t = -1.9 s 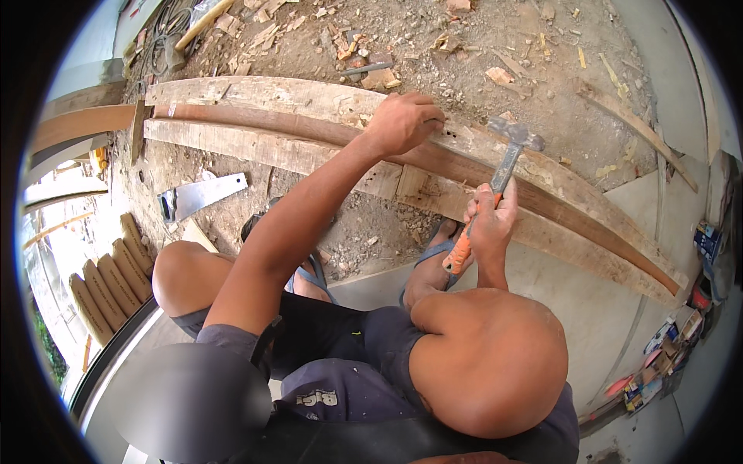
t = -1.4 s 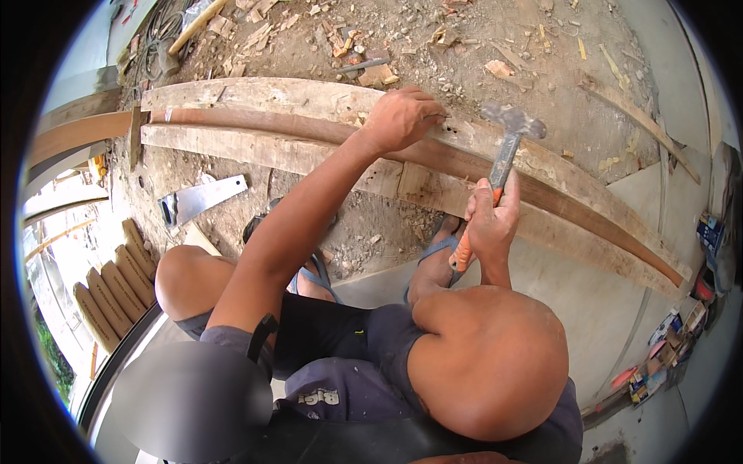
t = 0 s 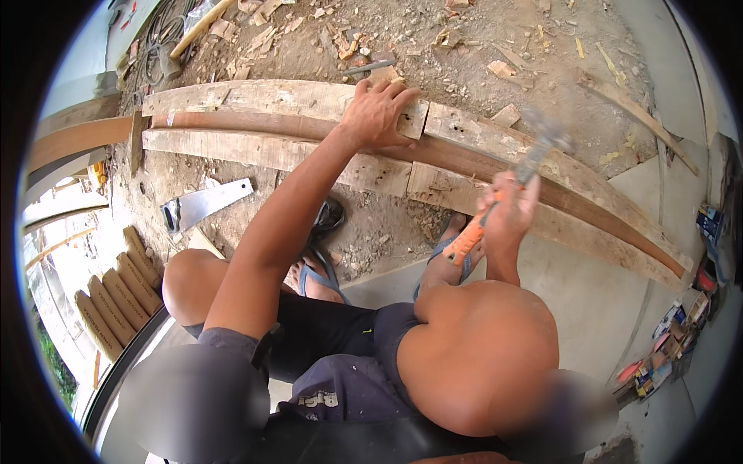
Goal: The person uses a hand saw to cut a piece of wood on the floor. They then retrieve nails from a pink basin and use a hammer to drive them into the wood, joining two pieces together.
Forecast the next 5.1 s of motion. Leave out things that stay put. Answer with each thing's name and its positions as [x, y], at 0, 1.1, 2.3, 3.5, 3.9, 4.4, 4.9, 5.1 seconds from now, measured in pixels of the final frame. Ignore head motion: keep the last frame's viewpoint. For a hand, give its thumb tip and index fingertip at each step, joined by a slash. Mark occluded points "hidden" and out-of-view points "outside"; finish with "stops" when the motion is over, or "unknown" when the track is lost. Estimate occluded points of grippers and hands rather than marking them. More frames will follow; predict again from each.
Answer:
claw hammer with orange handle: [511, 188] [509, 192] [509, 198] [522, 203] [505, 194] [503, 196] [477, 191] [490, 198]
left hand: [411, 144]/[413, 88] [436, 133]/[441, 92] [451, 122]/[448, 114] [411, 140]/[424, 90] [412, 139]/[421, 93] [414, 139]/[424, 91] [445, 119]/[433, 95] [454, 116]/[438, 100]
right hand: [506, 175]/[511, 171] [498, 178]/[506, 171] [496, 178]/[503, 169] [518, 181]/[524, 176] [505, 177]/[506, 171] [502, 179]/[503, 176] [471, 181]/[476, 175] [479, 182]/[485, 178]

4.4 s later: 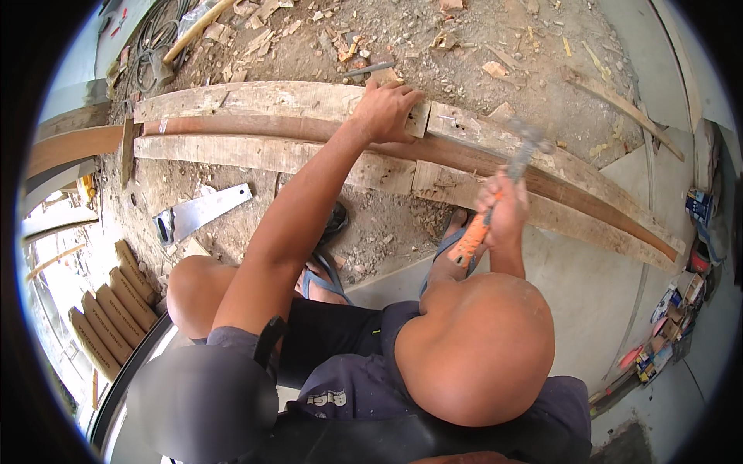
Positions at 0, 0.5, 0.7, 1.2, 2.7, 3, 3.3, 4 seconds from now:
claw hammer with orange handle: [504, 189] [478, 186] [491, 192] [519, 200] [507, 194] [454, 182] [528, 196] [475, 193]
left hand: [412, 139]/[420, 93] [442, 119]/[428, 97] [450, 116]/[433, 101] [415, 141]/[430, 96] stops
right hand: [502, 172]/[502, 170] [472, 176]/[476, 170] [479, 177]/[485, 173] [511, 182]/[516, 181] [508, 173]/[511, 171] [449, 173]/[454, 170] [526, 175]/[529, 176] [471, 171]/[477, 169]

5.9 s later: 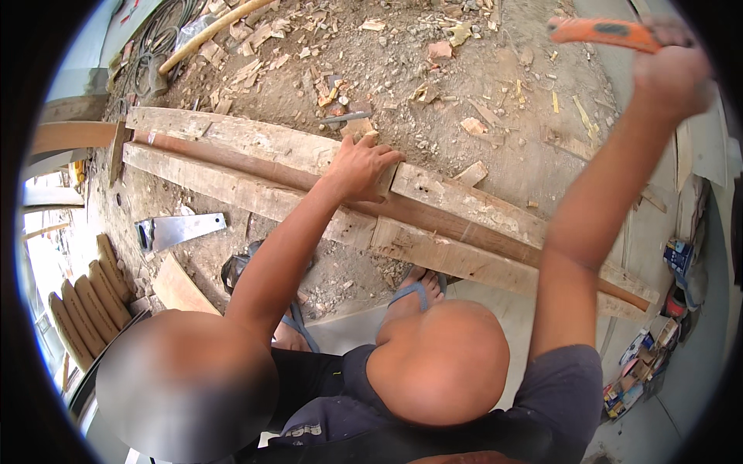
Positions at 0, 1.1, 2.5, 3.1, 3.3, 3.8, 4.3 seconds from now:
claw hammer with orange handle: [656, 41] [557, 218] [422, 221] [426, 227] [429, 231] [529, 137] hidden
left hand: [383, 200]/[400, 156] [356, 271]/[354, 257] [359, 143]/[393, 159] [395, 168]/[399, 173] [411, 185]/[411, 186] [550, 186]/[510, 67] [329, 16]/[351, 20]

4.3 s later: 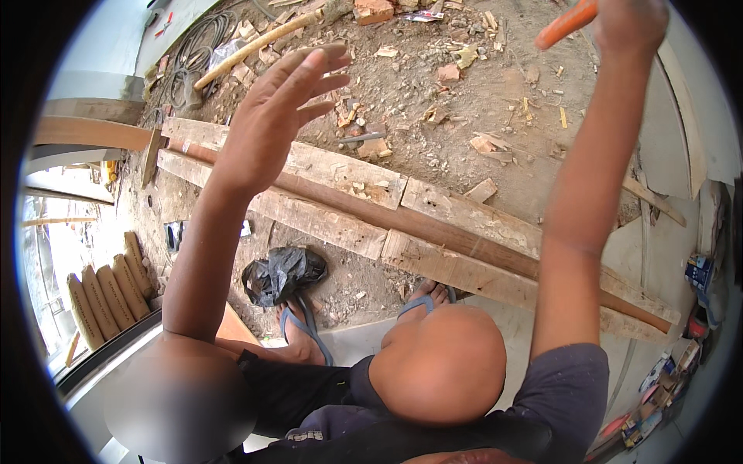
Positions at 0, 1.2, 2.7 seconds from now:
claw hammer with orange handle: hidden [470, 272] [397, 235]
left hand: [315, 50]/[344, 50] [366, 188]/[375, 153] [370, 196]/[391, 149]

